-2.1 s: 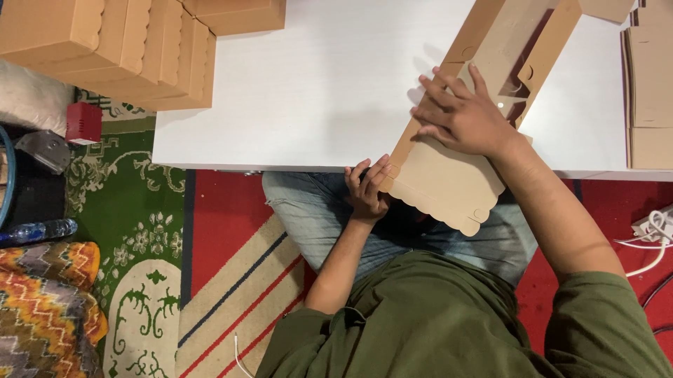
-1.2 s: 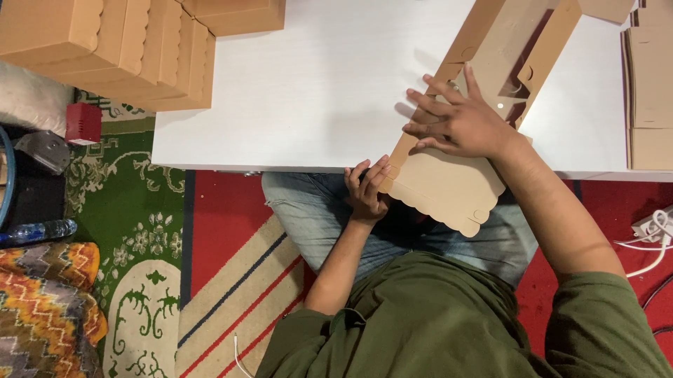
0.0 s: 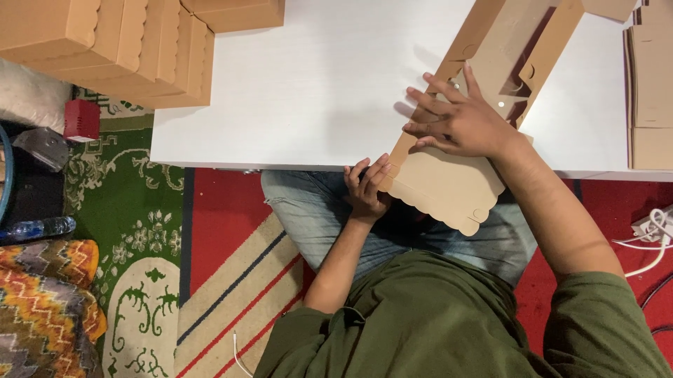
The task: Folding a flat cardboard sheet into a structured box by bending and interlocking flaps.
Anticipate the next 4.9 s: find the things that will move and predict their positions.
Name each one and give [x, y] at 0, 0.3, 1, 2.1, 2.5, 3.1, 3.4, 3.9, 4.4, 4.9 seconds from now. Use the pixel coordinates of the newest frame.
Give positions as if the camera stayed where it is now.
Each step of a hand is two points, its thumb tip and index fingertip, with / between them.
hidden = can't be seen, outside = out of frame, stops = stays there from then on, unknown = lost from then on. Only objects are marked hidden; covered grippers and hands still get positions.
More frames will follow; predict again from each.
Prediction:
brown die-cut cardboard box sheet: [485, 102] [485, 101] [485, 101] [485, 102] [485, 101] [485, 102] [486, 103] [484, 102] [486, 102] [492, 88]
right hand: [419, 144]/[413, 120] [417, 142]/[411, 119] [419, 130]/[418, 105] [418, 134]/[419, 114] [418, 131]/[418, 110] [418, 135]/[418, 110] [418, 142]/[413, 119] [417, 143]/[410, 119] [422, 132]/[414, 118] [431, 112]/[425, 98]

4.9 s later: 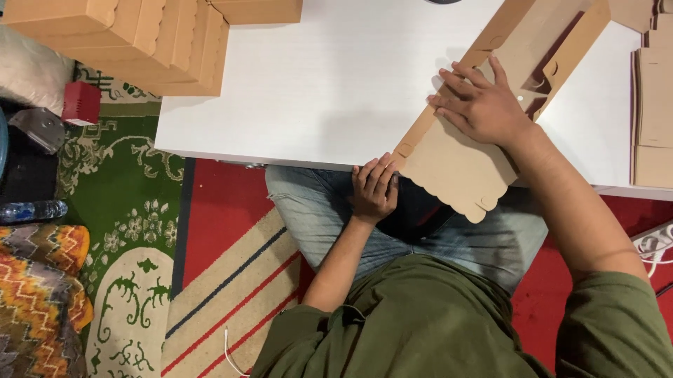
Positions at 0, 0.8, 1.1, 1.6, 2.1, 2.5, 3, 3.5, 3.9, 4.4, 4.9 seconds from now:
brown die-cut cardboard box sheet: [503, 92] [502, 79] [500, 80] [499, 78] [497, 79] [499, 79] [502, 79] [504, 82] [505, 76] [486, 108] [490, 99]
left hand: [395, 175]/[394, 163] [397, 172]/[395, 154] [395, 172]/[401, 153] [396, 171]/[401, 152] [394, 171]/[399, 153] [396, 171]/[399, 153] [409, 170]/[400, 145] [433, 143]/[435, 107] [458, 126]/[450, 83] [420, 158]/[419, 116] [411, 174]/[404, 157]
right hand: [440, 113]/[434, 99] [439, 108]/[438, 91] [430, 119]/[429, 98] [411, 146]/[404, 126] [404, 158]/[395, 132] [429, 122]/[427, 94] [426, 126]/[418, 115] [462, 93]/[456, 74] [461, 90]/[458, 69] [472, 171]/[454, 147] [493, 174]/[477, 165]

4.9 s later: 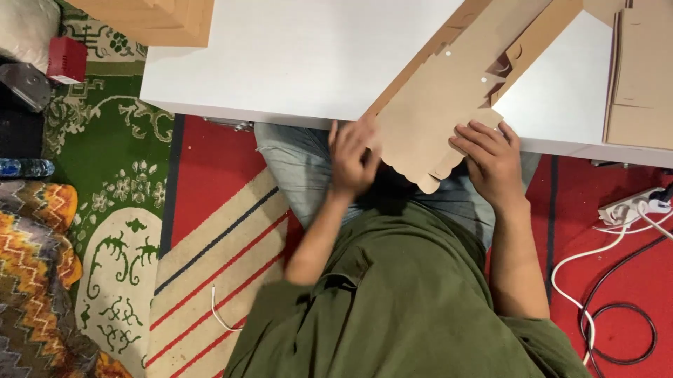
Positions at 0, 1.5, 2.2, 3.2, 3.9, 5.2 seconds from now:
brown die-cut cardboard box sheet: [465, 70] [465, 53] [461, 46] stops
left hand: [384, 146]/[379, 129] [376, 116]/[370, 106] [380, 129]/[387, 107] [390, 128]/[382, 102] [393, 131]/[383, 108] [385, 131]/[385, 108]
right hand: [465, 149]/[449, 138] [424, 98]/[415, 84] [389, 128]/[386, 111] [395, 127]/[384, 102] [393, 130]/[382, 102] [393, 125]/[382, 97]

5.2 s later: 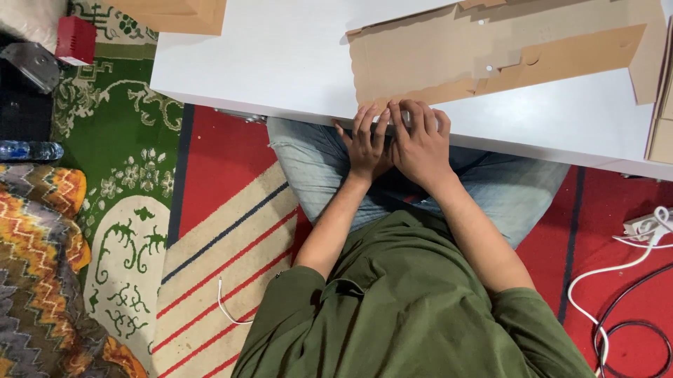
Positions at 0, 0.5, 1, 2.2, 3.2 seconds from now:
right hand: [399, 128]/[389, 98] [399, 128]/[390, 99] [410, 132]/[404, 97] [447, 140]/[447, 94] [398, 133]/[385, 107]

